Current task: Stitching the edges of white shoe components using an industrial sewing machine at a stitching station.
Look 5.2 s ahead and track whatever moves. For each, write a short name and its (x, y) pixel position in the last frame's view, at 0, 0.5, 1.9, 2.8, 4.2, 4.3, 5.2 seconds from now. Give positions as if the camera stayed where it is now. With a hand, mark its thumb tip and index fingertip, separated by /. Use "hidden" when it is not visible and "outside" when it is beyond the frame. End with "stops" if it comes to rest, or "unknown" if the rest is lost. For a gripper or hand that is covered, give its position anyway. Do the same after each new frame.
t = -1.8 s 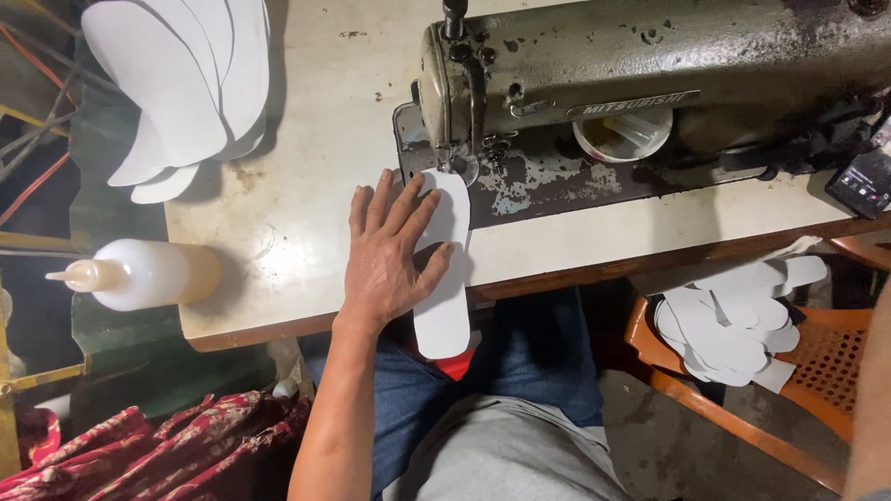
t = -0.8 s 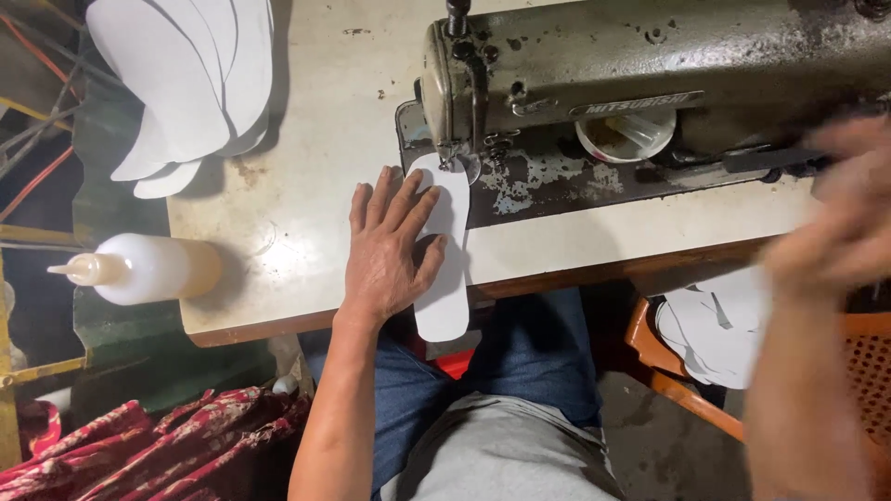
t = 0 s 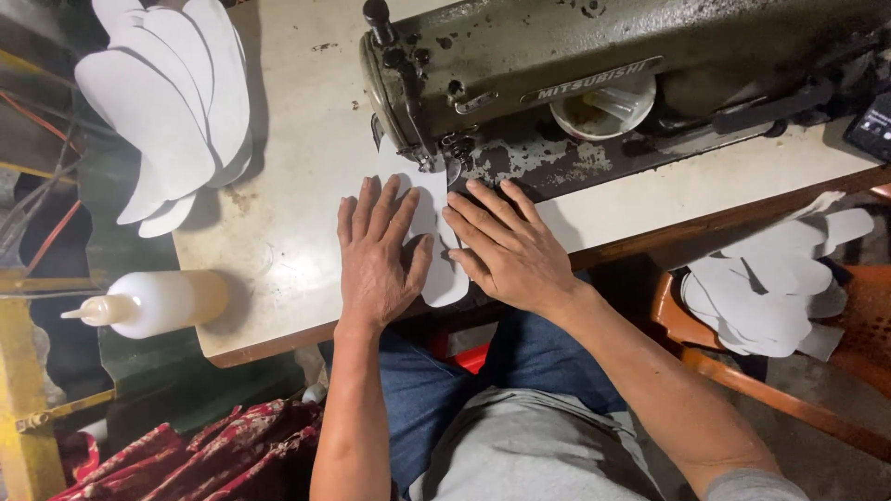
white oblong shoe piece: (429, 223) (426, 205) (424, 167) (412, 142) (346, 191) (349, 199) (416, 235)
left hand: (429, 238)/(418, 190) (442, 248)/(421, 190) (441, 237)/(410, 175) (427, 204)/(406, 150) (421, 219)/(419, 186) (423, 221)/(420, 188) (443, 269)/(445, 233)
right hand: (449, 250)/(438, 211) (451, 248)/(441, 211) (459, 225)/(451, 200) (445, 232)/(444, 196) (443, 237)/(438, 198) (442, 237)/(438, 199) (455, 230)/(440, 202)

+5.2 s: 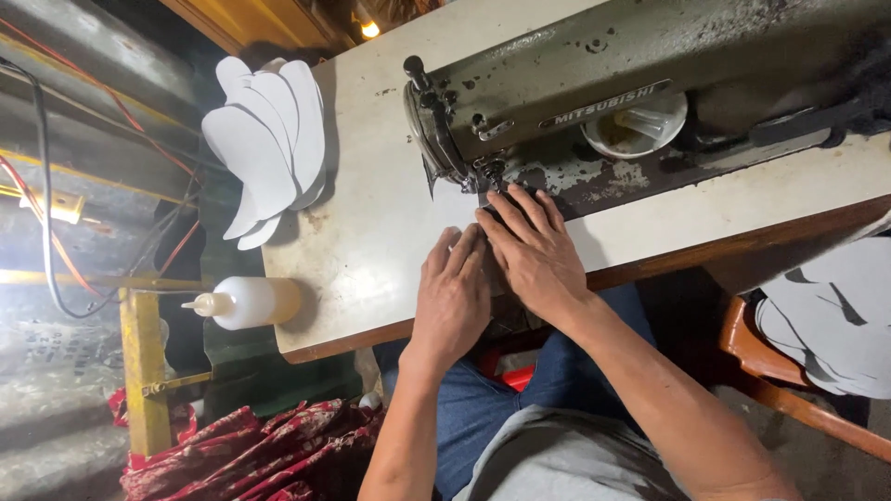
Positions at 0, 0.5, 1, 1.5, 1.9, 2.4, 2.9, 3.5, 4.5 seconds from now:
white oblong shoe piece: (457, 244) (461, 241) (464, 241) (460, 237) (461, 231) (460, 221) (459, 200) (453, 183) (431, 158)
left hand: (481, 275)/(484, 241) (490, 287)/(486, 250) (480, 299)/(480, 269) (477, 288)/(468, 252) (474, 276)/(453, 234) (474, 260)/(452, 209) (473, 246)/(453, 194) (477, 235)/(454, 179) (467, 220)/(456, 187)

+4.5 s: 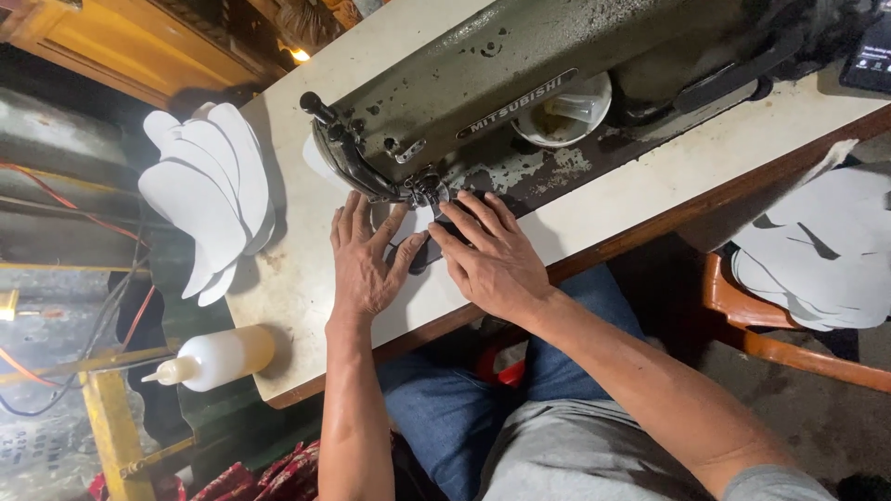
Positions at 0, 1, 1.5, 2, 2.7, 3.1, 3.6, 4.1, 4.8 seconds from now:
white oblong shoe piece: (372, 184) (357, 217) (363, 248) (388, 274) (415, 278) (427, 273) (429, 268) (425, 259) (422, 245)
left hand: (422, 238)/(406, 206) (426, 244)/(406, 211) (431, 249)/(410, 215) (434, 266)/(409, 234) (431, 289)/(427, 258) (450, 316)/(440, 282) (472, 320)/(455, 287) (484, 312)/(461, 281) (467, 296)/(451, 263)

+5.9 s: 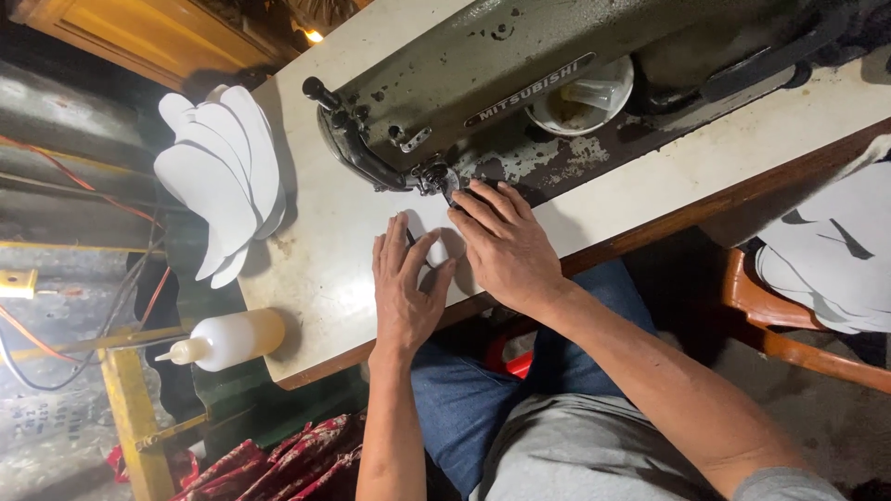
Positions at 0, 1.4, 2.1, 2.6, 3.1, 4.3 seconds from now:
white oblong shoe piece: (423, 209) (411, 189) (392, 150) (364, 169) (356, 205) (429, 256)
left hand: (454, 262)/(438, 232) (435, 231)/(414, 199) (428, 225)/(416, 195) (428, 225)/(416, 194) (431, 229)/(420, 200) (451, 277)/(446, 245)
right hand: (464, 234)/(449, 214) (452, 238)/(443, 219) (440, 248)/(439, 215) (438, 249)/(435, 215) (440, 251)/(438, 215) (454, 240)/(444, 217)

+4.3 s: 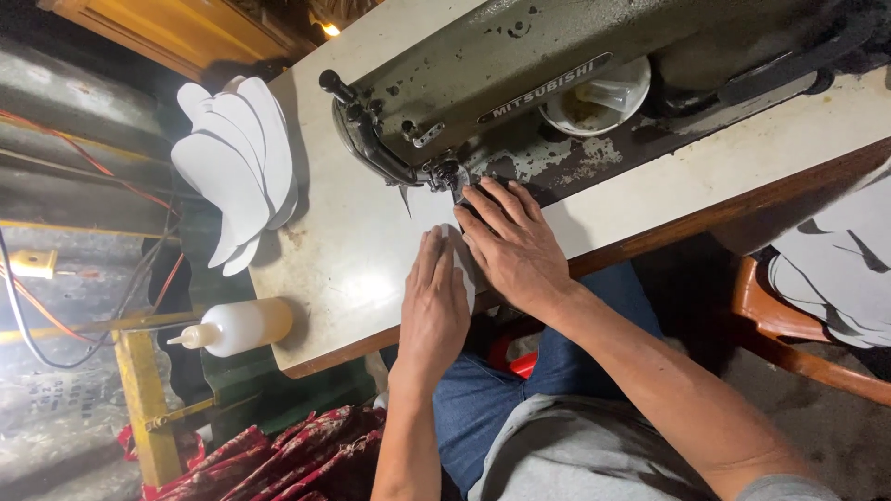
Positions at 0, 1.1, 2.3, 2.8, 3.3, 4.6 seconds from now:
white oblong shoe piece: (437, 250) (444, 251) (436, 230) (432, 223) (428, 209) (414, 183)
left hand: (458, 273)/(454, 240) (472, 313)/(453, 277) (458, 289)/(433, 251) (454, 281)/(433, 244) (452, 267)/(428, 232) (455, 236)/(426, 204)

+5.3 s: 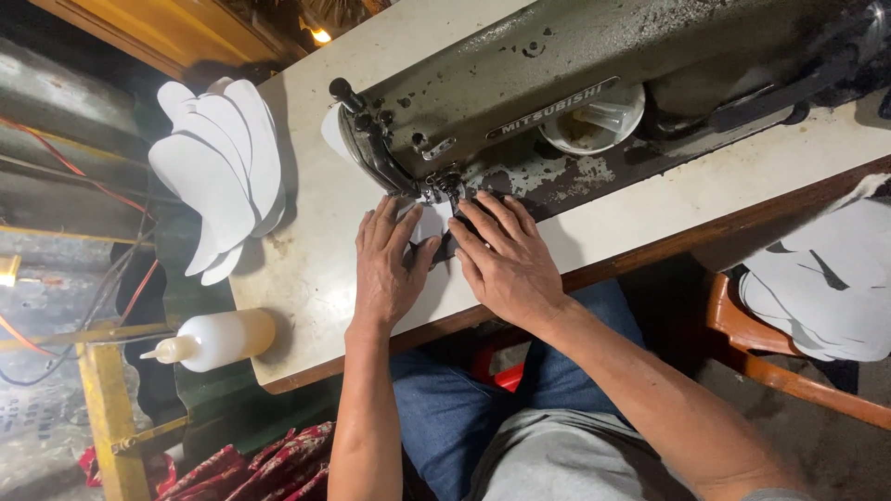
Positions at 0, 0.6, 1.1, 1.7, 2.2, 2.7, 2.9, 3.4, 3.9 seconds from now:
white oblong shoe piece: (386, 178) (374, 179) (369, 197) (374, 244) (414, 266) (440, 265) (443, 266) (438, 259) (438, 248)
left hand: (439, 240)/(419, 208) (439, 238)/(423, 210) (442, 240)/(427, 209) (445, 249)/(419, 218) (454, 284)/(425, 246) (486, 326)/(459, 288) (488, 334)/(471, 295) (483, 326)/(471, 290) (494, 319)/(473, 278)

